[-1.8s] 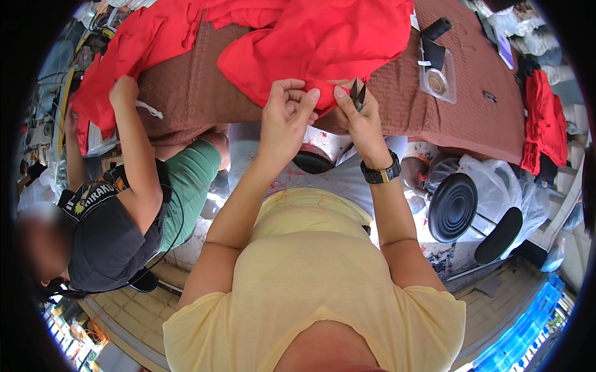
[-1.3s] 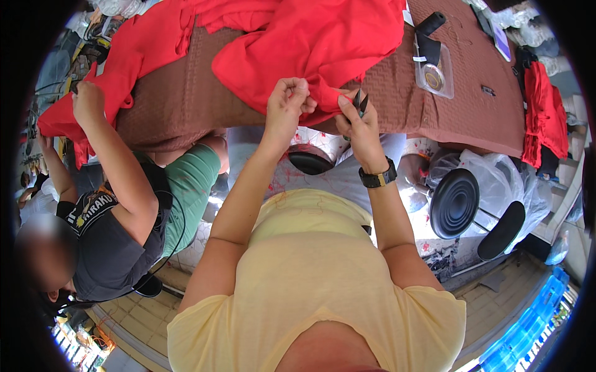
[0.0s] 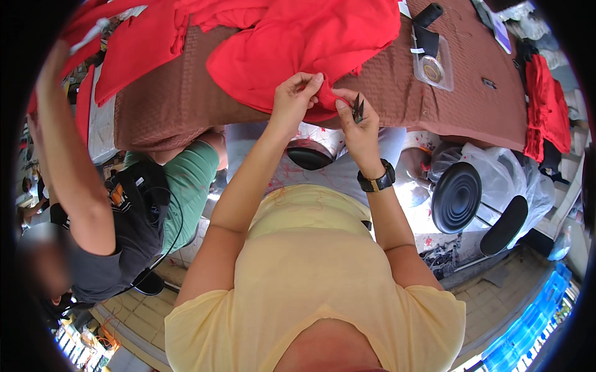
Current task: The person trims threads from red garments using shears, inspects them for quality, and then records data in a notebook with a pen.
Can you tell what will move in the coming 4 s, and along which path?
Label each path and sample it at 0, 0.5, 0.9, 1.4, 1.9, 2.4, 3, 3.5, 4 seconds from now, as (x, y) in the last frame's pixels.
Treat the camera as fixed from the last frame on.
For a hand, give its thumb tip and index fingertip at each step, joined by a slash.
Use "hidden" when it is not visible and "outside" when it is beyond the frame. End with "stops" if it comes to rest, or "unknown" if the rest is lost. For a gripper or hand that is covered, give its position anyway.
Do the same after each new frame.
red garment: (305, 48) (303, 47) (304, 51) (306, 53) (305, 54) (305, 55) (304, 60) (301, 49) (302, 51)
thread snips: (358, 109) (354, 112) (361, 111) (370, 114) (342, 117) (343, 116) (364, 99) (352, 92) (356, 86)
left hand: (319, 77)/(322, 78) (310, 85)/(317, 88) (292, 91)/(305, 93) (318, 96)/(321, 93) (327, 97)/(330, 95) (331, 103)/(334, 101) (325, 156)/(323, 150) (315, 96)/(314, 91) (301, 134)/(295, 126)
right hand: (338, 102)/(333, 94) (335, 106)/(328, 97) (339, 105)/(333, 95) (360, 101)/(356, 92) (348, 102)/(337, 126) (348, 98)/(339, 125) (346, 94)/(345, 92) (336, 91)/(336, 102) (344, 85)/(342, 98)

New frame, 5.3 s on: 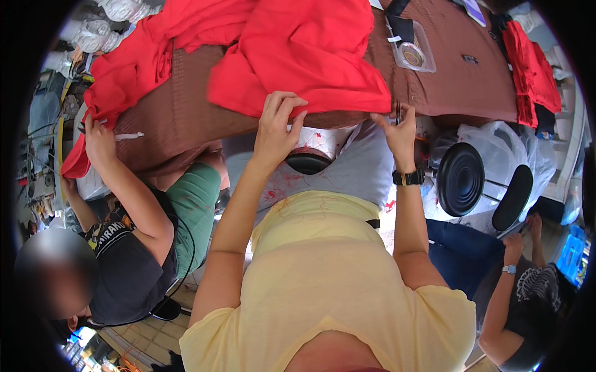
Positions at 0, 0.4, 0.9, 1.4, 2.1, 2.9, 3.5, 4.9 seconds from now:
red garment: (303, 60) (300, 64) (301, 70) (292, 61) (294, 49) (274, 59) (271, 65) (295, 47)
thread snips: (399, 113) (352, 118) (356, 122) (339, 127) (351, 73) (346, 13) (344, 61) (332, 82)
left hand: (304, 113)/(303, 104) (319, 114)/(317, 110) (286, 126)/(286, 129) (289, 105)/(294, 90) (238, 77)/(242, 65) (211, 73)/(211, 60) (186, 63)/(188, 54) (300, 85)/(290, 76)
right hand: (381, 112)/(394, 107) (334, 114)/(335, 120) (337, 117)/(336, 121) (318, 117)/(327, 109) (336, 66)/(343, 58) (311, 14)/(308, 10) (306, 70)/(322, 38) (318, 90)/(319, 71)

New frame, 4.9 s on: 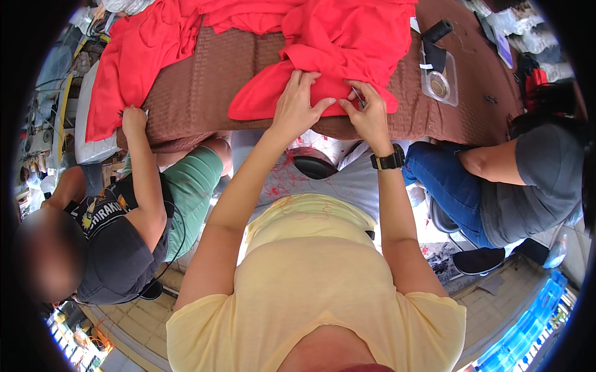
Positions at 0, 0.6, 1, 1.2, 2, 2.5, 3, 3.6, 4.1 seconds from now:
red garment: (331, 54) (333, 60) (331, 61) (331, 61) (331, 63) (330, 65) stops
thread snips: (359, 97) (340, 98) (326, 93) (324, 93) (357, 95) (335, 105) (342, 102) (325, 127) (327, 126)
left hand: (328, 94)/(319, 82) (314, 88)/(310, 89) (311, 88)/(311, 89) (312, 89)/(310, 90) (321, 101)/(318, 101) (310, 103)/(308, 102) (313, 137)/(313, 130) (301, 125)/(293, 107) (301, 125)/(296, 110)
right hand: (343, 102)/(348, 84) (335, 100)/(342, 91) (329, 97)/(334, 95) (328, 96)/(333, 94) (352, 89)/(348, 91) (333, 107)/(336, 101) (335, 104)/(343, 99) (324, 131)/(324, 116) (330, 131)/(327, 115)

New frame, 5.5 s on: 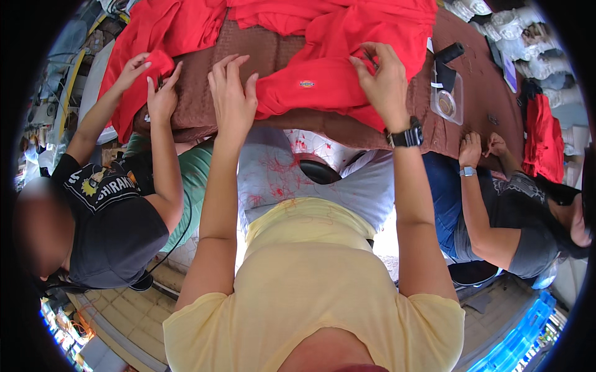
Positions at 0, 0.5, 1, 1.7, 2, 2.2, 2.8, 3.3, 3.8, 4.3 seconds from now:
red garment: (345, 63) (358, 60) (359, 60) (358, 62) (360, 63) (360, 60) (354, 57) (358, 57) (360, 62) (358, 62)
thread snips: (374, 61) (321, 87) (305, 88) (327, 90) (328, 94) (318, 97) (339, 87) (333, 91) (325, 93) (324, 94)
left hand: (253, 73)/(251, 61) (294, 87)/(290, 85) (290, 83)/(292, 86) (296, 100)/(293, 97) (291, 94)/(289, 96) (292, 92)/(291, 95) (289, 113)/(286, 112) (301, 93)/(297, 87) (296, 91)/(293, 93) (292, 88)/(292, 90)
right hand: (356, 61)/(362, 49) (312, 91)/(319, 79) (307, 92)/(310, 88) (312, 87)/(315, 83) (312, 92)/(312, 89) (312, 100)/(312, 95) (328, 90)/(333, 85) (319, 89)/(315, 87) (313, 95)/(315, 89) (315, 96)/(316, 92)

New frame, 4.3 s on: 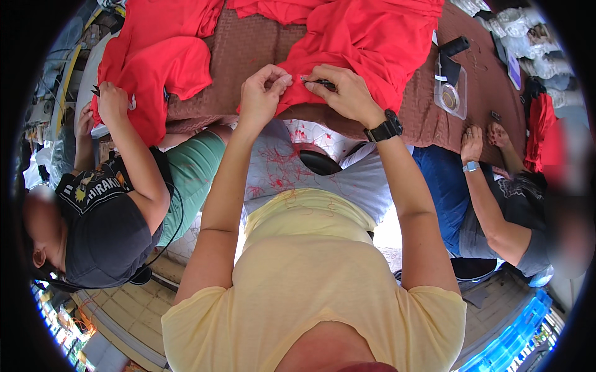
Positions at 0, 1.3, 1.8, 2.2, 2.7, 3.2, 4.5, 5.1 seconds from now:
red garment: (359, 51) (334, 60) (316, 81) (318, 80) (324, 92) (294, 57) (294, 48) (327, 11)
thread snips: (322, 84) (424, 94) (394, 58) (381, 49) (365, 39) outside hidden hidden
left hand: (289, 77)/(288, 80) (217, 65)/(211, 56) (204, 121)/(208, 111) (200, 99)/(199, 92) (240, 135)/(223, 128) (164, 89)/(151, 83) (227, 10)/(222, 10) (167, 13)/(198, 3)
right hand: (312, 86)/(313, 82) (406, 88)/(409, 76) (374, 55)/(382, 54) (349, 18)/(360, 14) (351, 42)/(359, 32) outside unknown

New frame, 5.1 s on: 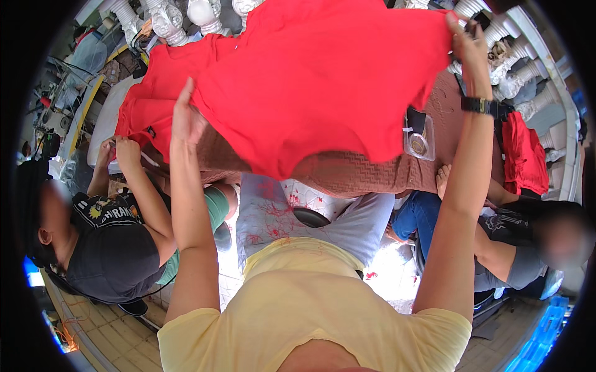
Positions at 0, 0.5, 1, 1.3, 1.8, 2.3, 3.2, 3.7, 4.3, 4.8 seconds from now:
red garment: (317, 84) (315, 63) (297, 79) (324, 125) (318, 61) (321, 56) (326, 46) (326, 46) (323, 26) (324, 58)
thread snips: (468, 30) (488, 48) (511, 83) (499, 65) (424, 117) (372, 152) (370, 160) (369, 149) (391, 148) (391, 148)
stack of red garments: (298, 74) (298, 74) (298, 74) (298, 74) (298, 74) (298, 74) (298, 74) (298, 74) (330, 29) (328, 21)
left hand: (198, 77)/(220, 72) (168, 31)/(178, 27) (116, 74)/(110, 56) (159, 61)/(169, 35) outside (260, 244)/(269, 220) (295, 205)/(297, 199) (302, 188)/(306, 174) (254, 61)/(259, 45) (252, 24)/(240, 28)
right hand: (455, 21)/(456, 18) (470, 38)/(469, 28) (495, 68)/(494, 56) (483, 53)/(477, 47) (439, 10)/(441, 6) (370, 155)/(371, 142) (329, 225)/(328, 219) (376, 159)/(373, 150) (391, 72)/(392, 61) (403, 30)/(405, 43)

